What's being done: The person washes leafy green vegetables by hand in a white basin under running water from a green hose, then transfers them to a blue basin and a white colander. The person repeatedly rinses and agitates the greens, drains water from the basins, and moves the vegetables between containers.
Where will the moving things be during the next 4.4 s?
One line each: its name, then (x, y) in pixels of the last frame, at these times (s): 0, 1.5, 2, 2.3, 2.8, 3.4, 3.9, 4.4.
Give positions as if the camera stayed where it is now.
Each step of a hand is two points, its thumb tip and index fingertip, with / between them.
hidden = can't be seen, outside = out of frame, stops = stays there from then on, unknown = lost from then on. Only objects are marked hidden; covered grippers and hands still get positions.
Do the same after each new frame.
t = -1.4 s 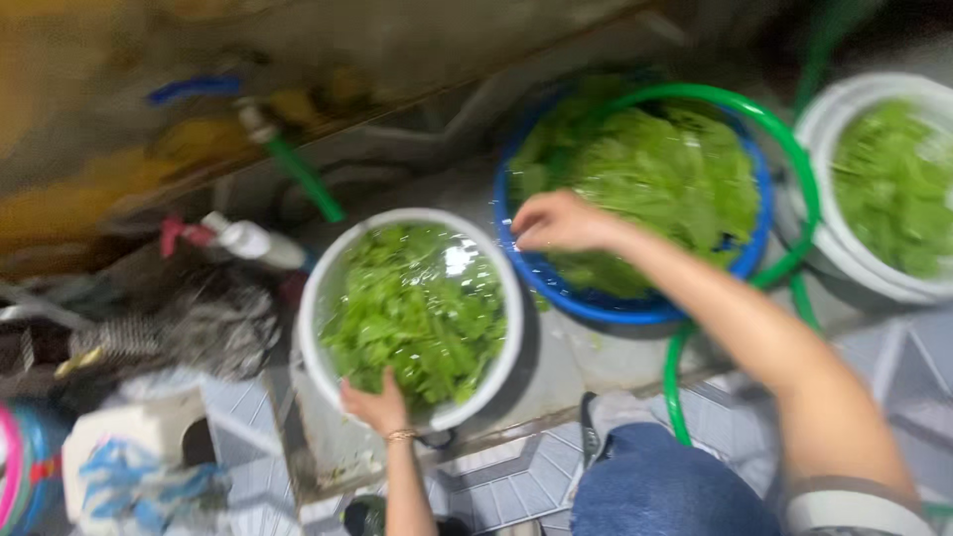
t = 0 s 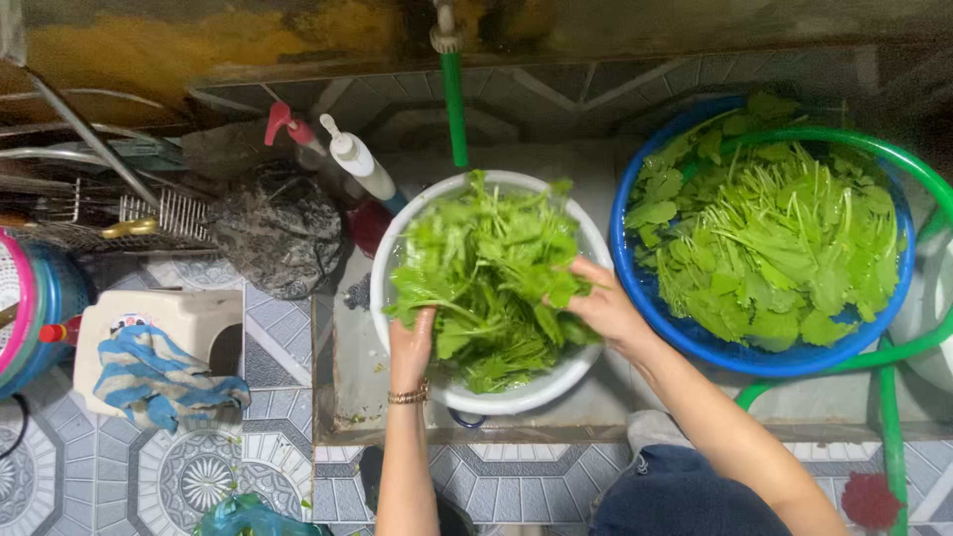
large bunch of leafy greens: (488, 268) (504, 275) (495, 293) (523, 285) (499, 283) (505, 289) (498, 287) (492, 269)
left hand: (430, 309)/(430, 303) (554, 360)/(547, 284) (518, 315)/(515, 291) (508, 294)/(513, 268) (506, 318)/(461, 270) (502, 338)/(480, 307) (479, 307)/(472, 313) (460, 301)/(443, 286)
right hand: (551, 299)/(545, 271) (577, 197)/(573, 195) (635, 360)/(627, 349) (622, 331)/(640, 308) (592, 332)/(595, 314) (524, 333)/(520, 293) (505, 308)/(544, 272) (550, 292)/(563, 256)

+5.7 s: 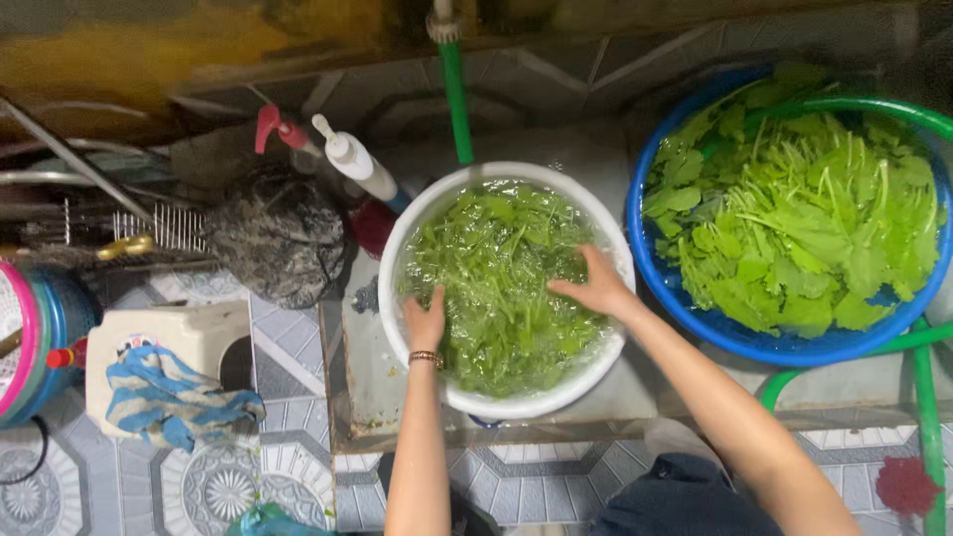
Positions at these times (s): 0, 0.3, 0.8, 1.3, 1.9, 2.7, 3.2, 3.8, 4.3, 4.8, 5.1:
large bunch of leafy greens: (503, 283) (501, 274) (500, 262) (702, 208) outside outside stops
bunch of long-stemmed leafy greens: hidden hidden hidden hidden (543, 310) (543, 310) (526, 316) (511, 301) (513, 325) (528, 333) (520, 321)
left hand: (444, 286)/(414, 290) (477, 284)/(461, 284) (419, 298)/(460, 279) (538, 300)/(524, 299) (822, 371)/(810, 354) (506, 296)/(494, 283) (495, 271)/(463, 226) (500, 305)/(479, 254) (459, 281)/(439, 261) (518, 315)/(481, 284) (485, 288)/(444, 276)
right hand: (551, 287)/(575, 249) (501, 291)/(530, 261) (503, 312)/(513, 270) (713, 276)/(728, 230) outside outside (515, 258)/(530, 215) (491, 325)/(517, 278) (625, 243)/(617, 231) (475, 275)/(455, 250) (510, 260)/(529, 238)

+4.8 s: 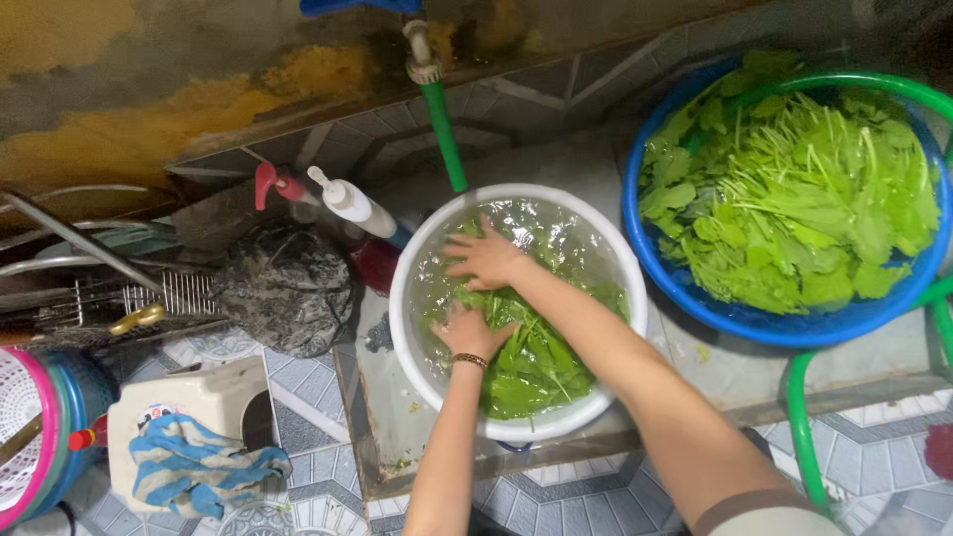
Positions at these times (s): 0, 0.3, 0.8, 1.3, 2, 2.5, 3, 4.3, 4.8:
bunch of long-stemmed leafy greens: (529, 342) (519, 332) (507, 313) (507, 303) (800, 176) outside outside stops
small bunch of leafy greens: hidden hidden hidden hidden (478, 299) (478, 299) (478, 299) (536, 360) (508, 337)
left hand: (516, 326)/(476, 301) (481, 304)/(439, 299) (478, 307)/(478, 298) (439, 307)/(455, 295) (579, 272)/(595, 285) (713, 272)/(715, 296) (602, 296)/(599, 296) (499, 322)/(496, 323) (504, 333)/(507, 325)
right hand: (469, 293)/(446, 271) (502, 273)/(517, 250) (504, 331)/(524, 296) (519, 317)/(537, 293) (792, 222)/(773, 211) outside outside (532, 325)/(546, 302) (506, 331)/(530, 322)

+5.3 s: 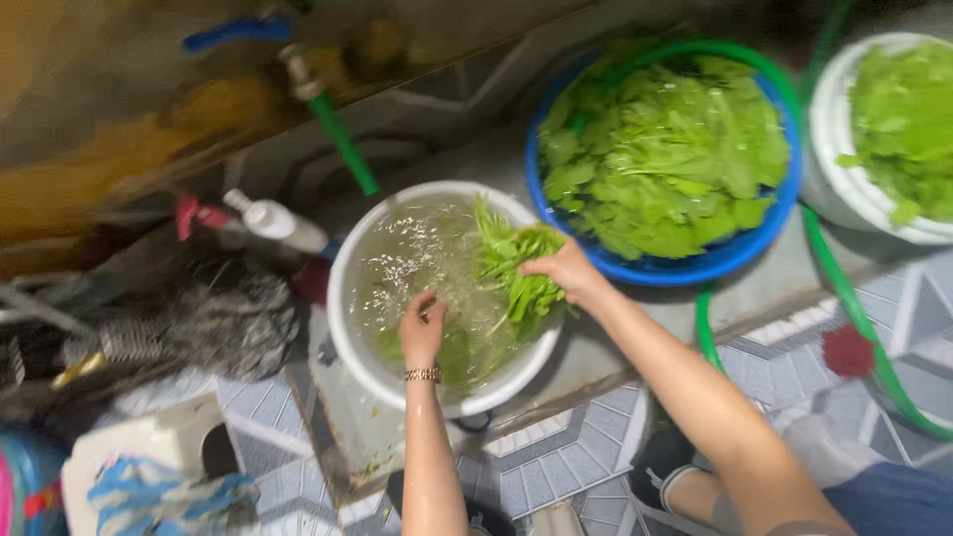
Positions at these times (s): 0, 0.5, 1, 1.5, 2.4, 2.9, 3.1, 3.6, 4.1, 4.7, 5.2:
small bunch of leafy greens: (521, 265) outside (920, 125) hidden hidden hidden hidden hidden (903, 123) hidden hidden
small handful of green leaves: hidden (409, 311) (409, 311) (409, 311) (440, 350) (435, 319) (445, 326) (445, 344) (716, 161) hidden hidden
left hand: (441, 300)/(432, 292) (511, 262)/(542, 278) (489, 294)/(491, 281) (361, 316)/(353, 307) (422, 345)/(427, 345) (396, 321)/(389, 320) (432, 324)/(429, 318) (404, 333)/(404, 333) (466, 318)/(464, 321) (409, 302)/(408, 294) (400, 318)/(399, 315)
right hand: (522, 271)/(518, 238) outside outside/(946, 91) (422, 252)/(419, 240) (439, 336)/(461, 330) (447, 313)/(442, 288) (445, 336)/(448, 322) (451, 349)/(445, 340) (690, 180)/(706, 153) (800, 87)/(798, 85) (425, 337)/(423, 306)

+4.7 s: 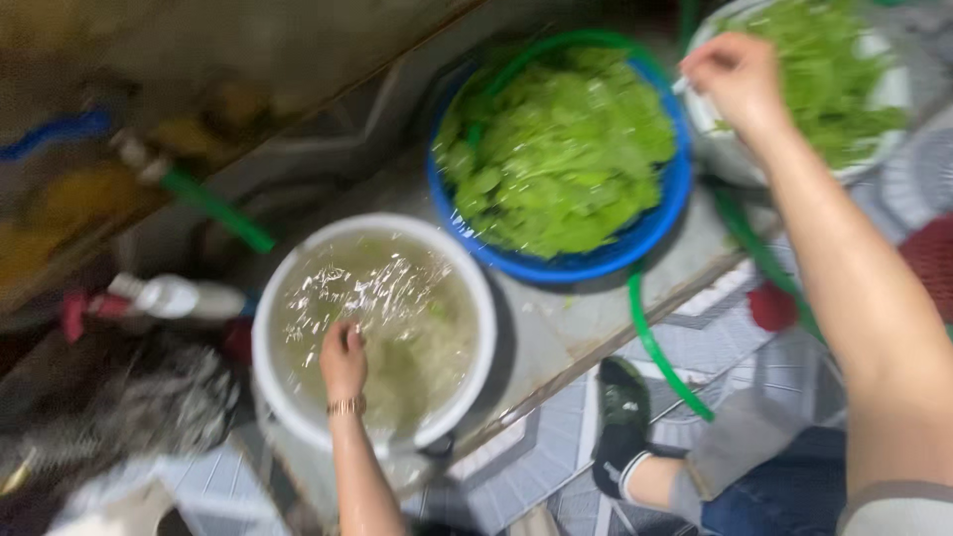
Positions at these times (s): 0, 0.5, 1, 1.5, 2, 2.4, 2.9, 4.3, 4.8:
green leaf scraps: hidden hidden (423, 400) (298, 354) (291, 352) hidden hidden hidden (340, 355)
left hand: (353, 333)/(352, 324) (354, 346)/(354, 343) (434, 412)/(435, 400) (281, 353)/(282, 343) (272, 347)/(285, 336) (348, 347)/(351, 338) (448, 401)/(445, 398) (396, 396)/(399, 389) (342, 357)/(348, 359)
right hand: (692, 70)/(690, 68) (380, 363)/(375, 331) (365, 305)/(363, 303) (392, 359)/(391, 347) (419, 353)/(416, 359) (332, 262)/(329, 255) (398, 345)/(397, 342) (400, 339)/(394, 339) (392, 303)/(398, 303)

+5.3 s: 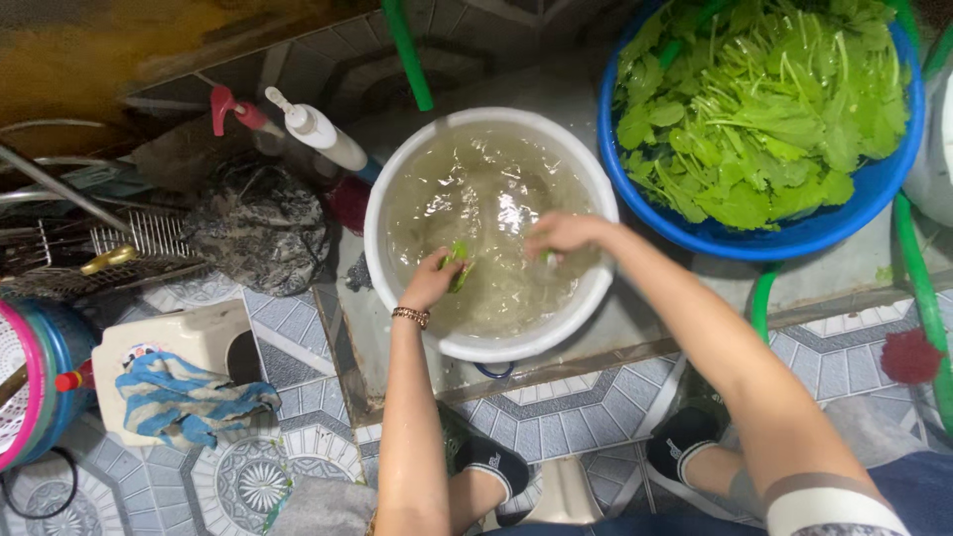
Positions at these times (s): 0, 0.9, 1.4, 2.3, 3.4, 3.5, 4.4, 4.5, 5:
green garden hose: (759, 305) (759, 305) (759, 305) (759, 305) outside outside (941, 186) (938, 188) (920, 206)
green leaf scraps: (459, 261) (438, 250) (522, 239) outside hidden hidden hidden hidden hidden
left hand: (460, 260)/(462, 262) (419, 225)/(437, 223) (463, 248)/(485, 218) (594, 248)/(596, 213) (515, 274)/(509, 252) (511, 274)/(505, 252) (666, 184)/(679, 184) (671, 192)/(674, 181) (670, 210)/(661, 197)
right hand: (531, 250)/(532, 254) (519, 237)/(513, 238) (512, 231)/(507, 229) outside (725, 28)/outside (721, 26)/(697, 4) (722, 231)/(721, 194) (719, 239)/(727, 200) (736, 215)/(742, 196)

